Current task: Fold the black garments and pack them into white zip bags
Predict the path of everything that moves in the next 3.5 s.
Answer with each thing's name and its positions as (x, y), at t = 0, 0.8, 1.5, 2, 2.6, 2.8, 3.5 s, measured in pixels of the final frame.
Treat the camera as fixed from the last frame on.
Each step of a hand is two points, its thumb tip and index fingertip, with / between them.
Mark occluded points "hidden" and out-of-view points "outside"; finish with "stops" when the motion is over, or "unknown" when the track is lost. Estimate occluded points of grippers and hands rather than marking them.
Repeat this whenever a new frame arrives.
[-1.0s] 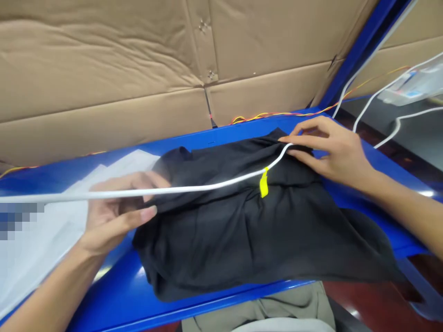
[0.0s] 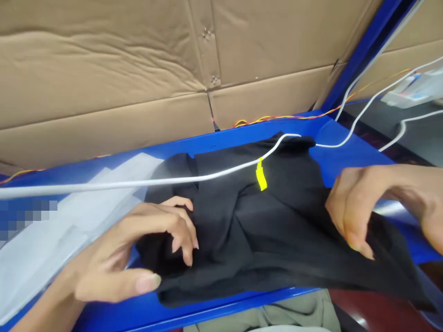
left hand: (165, 265)/(177, 255) (196, 221)/(205, 213) (194, 232)/(225, 196) (216, 286)/(238, 210) (219, 229)/(232, 190) stops
right hand: (438, 264)/(352, 241) (282, 200)/(272, 180) (294, 208)/(268, 173) (291, 237)/(257, 187) (270, 201)/(254, 177) (277, 203)/(258, 180) (272, 198)/(259, 183)

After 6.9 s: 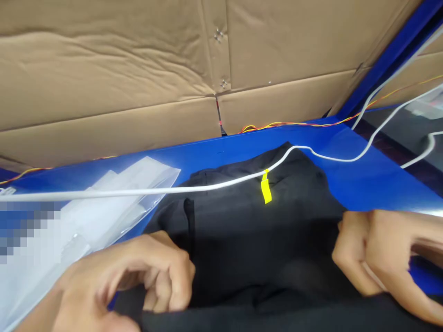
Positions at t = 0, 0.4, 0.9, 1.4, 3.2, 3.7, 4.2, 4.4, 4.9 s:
black garment: (263, 300) (250, 241) (250, 223) (250, 229) (287, 264) (234, 257) (236, 250) (243, 256) (242, 251)
left hand: outside/(172, 318) (185, 202)/(189, 201) (195, 202)/(184, 199) (197, 210)/(196, 192) (207, 251)/(217, 252) (214, 239)/(221, 225) unknown

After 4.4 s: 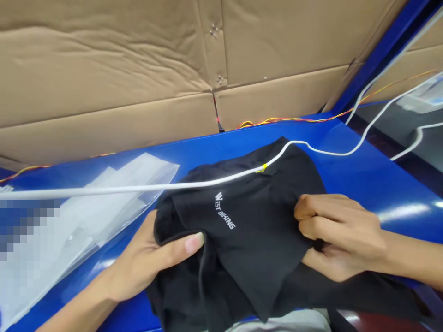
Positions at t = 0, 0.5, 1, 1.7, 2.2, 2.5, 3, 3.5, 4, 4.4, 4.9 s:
black garment: (239, 242) (238, 238) (241, 240) (252, 233) (261, 220) (259, 221) (248, 227) (245, 237) (248, 219) (245, 213) (238, 215)
white zip bag: (114, 203) (114, 203) (114, 203) (114, 203) (114, 203) (114, 203) (114, 203) (114, 203) (114, 203) (114, 203) (128, 191)
left hand: (198, 234)/(212, 208) (199, 243)/(213, 217) (205, 260)/(226, 231) (220, 304)/(240, 242) (233, 296)/(256, 236) (235, 272)/(244, 224) (226, 244)/(236, 231) (222, 235)/(237, 218) (219, 233)/(239, 219) (221, 230)/(236, 213) (166, 191)/(166, 190)
right hand: (304, 234)/(314, 250) (306, 224)/(303, 238) (293, 235)/(248, 233) (272, 227)/(287, 213) (274, 203)/(281, 171) (279, 204)/(276, 185) (294, 222)/(253, 231) (280, 286)/(253, 256) (287, 224)/(266, 226) (272, 230)/(261, 222) (287, 222)/(275, 229)

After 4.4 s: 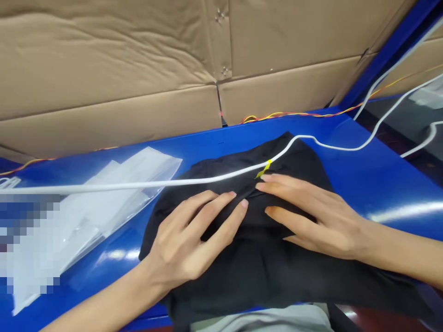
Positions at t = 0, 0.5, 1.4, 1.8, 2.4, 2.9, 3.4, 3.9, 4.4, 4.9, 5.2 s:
black garment: (249, 207) (242, 209) (243, 213) (245, 214) (253, 261) (245, 258) (249, 249) (252, 245) (255, 230) (257, 216) (251, 203)
white zip bag: (119, 196) (132, 184) (166, 172) (192, 167) (236, 181) (245, 178) (241, 176) (242, 179) (242, 178) stops
left hand: (225, 224)/(241, 206) (170, 184)/(169, 184) (179, 177)/(186, 166) (178, 183)/(191, 169) (224, 233)/(235, 205) (222, 233)/(255, 200) (219, 232)/(250, 195) (214, 243)/(243, 201) (205, 246)/(246, 204) (206, 234)/(249, 204) (212, 225)/(232, 211)
right hand: (277, 225)/(266, 216) (292, 217)/(280, 224) (291, 220)/(267, 216) (294, 222)/(269, 217) (303, 273)/(296, 284) (280, 271)/(267, 268) (272, 233)/(259, 236) (287, 219)/(269, 210) (298, 207)/(275, 211) (297, 206)/(266, 205) (297, 209)/(263, 209)

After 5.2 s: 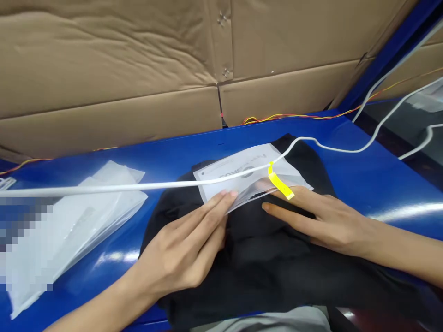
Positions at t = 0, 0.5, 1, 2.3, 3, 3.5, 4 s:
black garment: (253, 205) (258, 202) (260, 202) (263, 206) (258, 195) (242, 192) (203, 153)
white zip bag: (248, 177) (250, 183) (250, 185) (249, 190) (244, 184) (237, 176) (194, 150)
left hand: (214, 227)/(235, 213) (228, 240)/(249, 229) (236, 245)/(245, 245) (229, 242)/(270, 243) (219, 222)/(246, 203) (205, 203)/(230, 183) (161, 175)/(179, 154)
right hand: (299, 210)/(265, 211) (301, 199)/(275, 198) (286, 206)/(253, 203) (288, 205)/(265, 212) (273, 225)/(258, 208) (275, 224)/(251, 213) (276, 226)/(254, 217)

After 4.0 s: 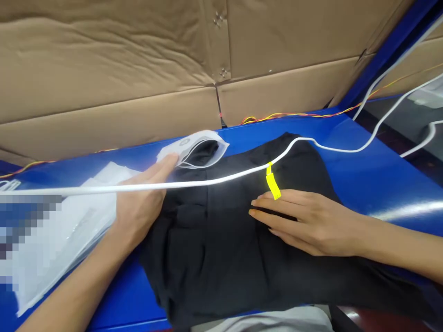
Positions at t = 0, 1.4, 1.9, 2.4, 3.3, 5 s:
black garment: (201, 153) (190, 148) stops
black garment: (246, 235) (256, 236) (257, 253) (261, 274) (255, 216) (270, 234)
white zip bag: (192, 150) (188, 142) stops
left hand: (160, 176)/(177, 155) outside/(225, 280) (204, 271)/(213, 288) (189, 288)/(199, 226) (199, 187)/(196, 179) (206, 252)/(237, 227)
right hand: (274, 225)/(252, 216) (301, 319)/(306, 281) (305, 265)/(317, 273) (351, 282)/(370, 330) (287, 183)/(283, 168) (315, 203)/(283, 182)

